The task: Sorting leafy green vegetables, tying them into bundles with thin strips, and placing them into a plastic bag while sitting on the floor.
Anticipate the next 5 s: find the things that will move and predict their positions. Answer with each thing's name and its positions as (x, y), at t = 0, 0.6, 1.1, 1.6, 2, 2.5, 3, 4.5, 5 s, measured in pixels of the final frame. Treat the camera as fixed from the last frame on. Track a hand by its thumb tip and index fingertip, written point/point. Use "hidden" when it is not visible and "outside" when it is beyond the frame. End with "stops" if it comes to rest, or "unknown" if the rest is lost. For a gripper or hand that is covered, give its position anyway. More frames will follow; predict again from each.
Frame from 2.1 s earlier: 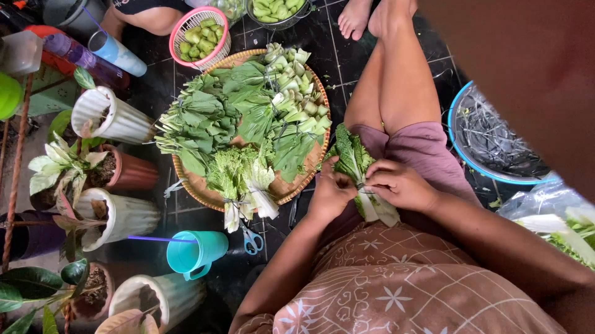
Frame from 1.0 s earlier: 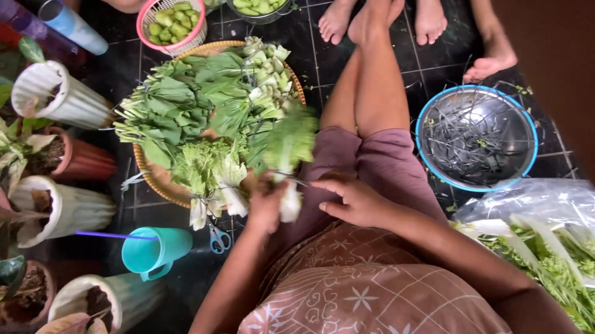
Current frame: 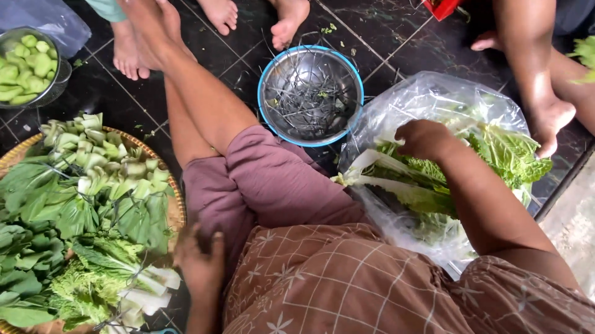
thin dark tying strip: hidden hidden hidden (268, 105) (228, 204) (223, 223) (218, 238) hidden hidden
left hand: (219, 236)/(198, 225) (224, 238)/(201, 225) (223, 237)/(201, 227) (220, 234)/(195, 226) (236, 207)/(233, 195) (210, 255)/(210, 246) (206, 273)/(177, 233) (244, 255)/(234, 222) (253, 255)/(244, 222)
right hand: (395, 150)/(395, 136) (328, 127)/(315, 114) (300, 98)/(299, 99) (269, 110)/(269, 112) (234, 203)/(231, 204) (287, 193)/(285, 193) (397, 153)/(408, 146) (358, 142)/(396, 140) (362, 139)/(391, 136)

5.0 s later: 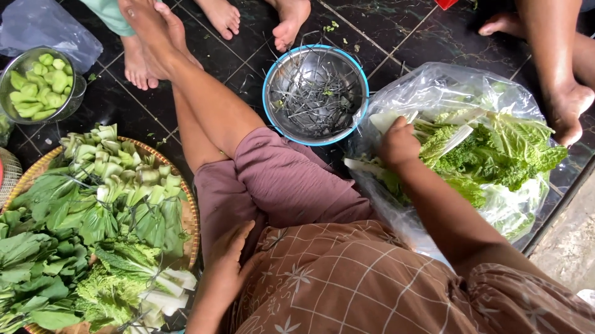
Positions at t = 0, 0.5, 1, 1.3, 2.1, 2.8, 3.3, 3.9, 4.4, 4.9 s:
bunch of long pale napa cabbage leaves: (392, 167) (391, 173) (275, 207) (275, 199) (255, 194) (207, 202) (196, 193) (149, 185) (203, 180) (203, 215)
left hand: (262, 253)/(251, 221) (264, 218)/(260, 190) (235, 193)/(293, 199) (242, 224)/(282, 215) (279, 233)/(276, 208) (212, 220)/(244, 203) (218, 211)/(231, 206) (201, 200)/(195, 181) (228, 255)/(221, 243) (218, 240)/(220, 239)
right hand: (368, 133)/(397, 128) (390, 181)/(360, 157) (281, 202)/(237, 212) (278, 248)/(249, 224) (365, 176)/(360, 162) (241, 246)/(233, 248) (237, 219)/(232, 204) (205, 232)/(201, 198) (230, 210)/(224, 196) (221, 247)/(226, 238)

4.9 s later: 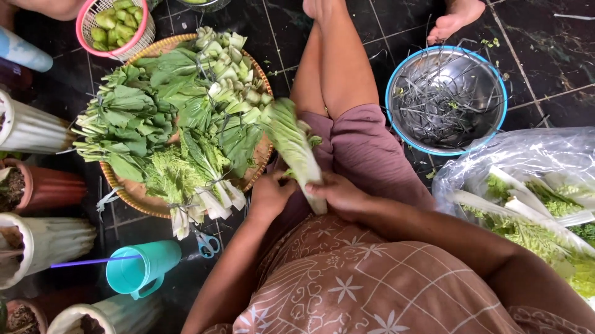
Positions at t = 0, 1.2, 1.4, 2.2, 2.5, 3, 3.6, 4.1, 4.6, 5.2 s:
bunch of long pale napa cabbage leaves: (296, 153) (290, 158) (288, 162) (289, 164) (289, 164) (294, 165) stops
thin dark tying strip: (290, 178) (275, 191) (273, 190) (295, 198) (282, 187) (305, 177) (307, 165) (296, 172) (302, 169) (303, 167)
left hand: (292, 181)/(292, 182) (278, 195)/(278, 191) (273, 195)/(270, 187) (299, 208)/(300, 209) (276, 179)/(280, 180) (303, 172)/(305, 167) (297, 170)/(300, 166) (306, 169)/(309, 161) (301, 163)/(304, 160) (301, 167)/(302, 165)
right hand: (298, 187)/(301, 184) (298, 185)/(303, 181) (291, 189)/(304, 182) (289, 189)/(303, 177) (289, 194)/(306, 185) (305, 192)/(315, 182) (315, 160)/(315, 155) (298, 172)/(295, 170) (309, 178)/(309, 178) (311, 169)/(310, 169)

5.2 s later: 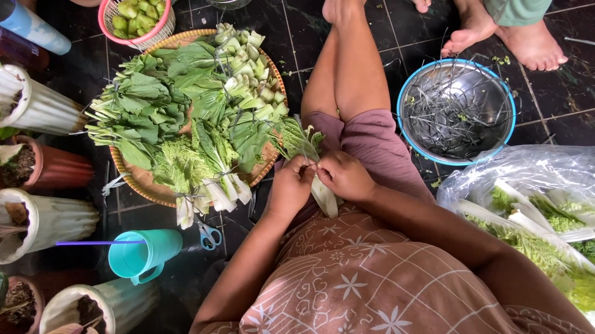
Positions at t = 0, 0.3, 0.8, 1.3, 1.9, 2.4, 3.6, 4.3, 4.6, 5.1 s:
bunch of long pale napa cabbage leaves: (310, 164) (308, 164) (307, 164) (310, 168) (315, 166) (307, 167) (307, 167) (305, 167) (288, 169) (76, 195)
left hand: (313, 164)/(314, 163) (312, 166)/(316, 165) (309, 170)/(313, 168) (310, 170)/(311, 175) (318, 170)/(315, 167) (313, 161)/(313, 166) (311, 171)/(302, 148) (302, 180)/(294, 161) (315, 182)/(297, 167) (206, 185)/(188, 178)
right hand: (322, 168)/(321, 168) (321, 168)/(317, 158) (326, 162)/(337, 170) (331, 163)/(341, 169) (310, 163)/(306, 152) (320, 173)/(320, 173) (319, 172)/(322, 173) (334, 172)/(332, 168) (327, 181)/(313, 166) (334, 173)/(323, 155)

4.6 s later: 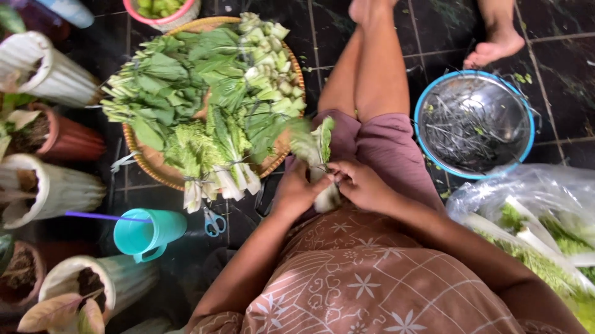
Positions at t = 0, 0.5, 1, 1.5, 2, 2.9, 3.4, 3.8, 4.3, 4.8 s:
bunch of long pale napa cabbage leaves: (317, 162) (127, 162) (174, 131) (368, 113) stops
thin dark tying strip: hidden hidden hidden hidden hidden hidden (435, 128) (363, 165) (334, 159) (350, 159)
thin dark tying strip: hidden hidden hidden hidden hidden hidden hidden hidden (467, 108) (437, 127)
left hand: (330, 180)/(312, 163) (219, 172)/(202, 163) (180, 182)/(173, 178) (247, 138)/(245, 137) (332, 168)/(332, 153) (333, 173)/(329, 157) (353, 166)/(348, 148) (345, 155)/(350, 155) (341, 159)/(345, 153) (357, 159)/(360, 153)
right hand: (341, 181)/(329, 164) (350, 172)/(341, 154) (355, 178)/(351, 157) (484, 158)/(482, 149) outside (461, 127)/(454, 123) (452, 121)/(443, 129) (402, 163)/(400, 162) (477, 109)/(471, 104) (453, 124)/(449, 119)

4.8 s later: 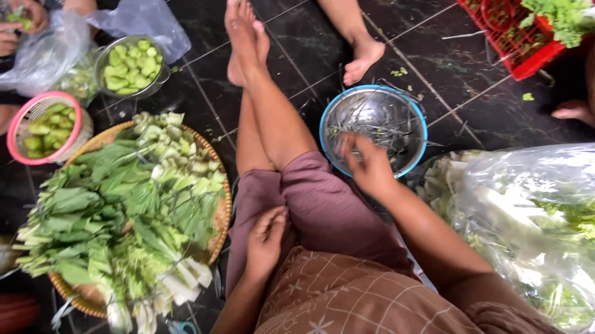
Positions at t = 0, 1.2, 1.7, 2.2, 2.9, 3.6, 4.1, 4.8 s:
handful of frilly napa cabbage leaves: hidden hidden (580, 215) (580, 215) (522, 204) outside (287, 167) (273, 160)
large clear plastic bag of cabbage leaves: (521, 223) (575, 226) (561, 228) (584, 217) (580, 215) (448, 218) stops
thin dark tying strip: (279, 213) (258, 233) stops
thin dark tying strip: (344, 148) (304, 226) stops
right hand: (343, 152)/(338, 149) (590, 198)/(591, 200) outside outside (488, 213)/(507, 193) outside (292, 181)/(284, 163) (265, 164)/(262, 142)

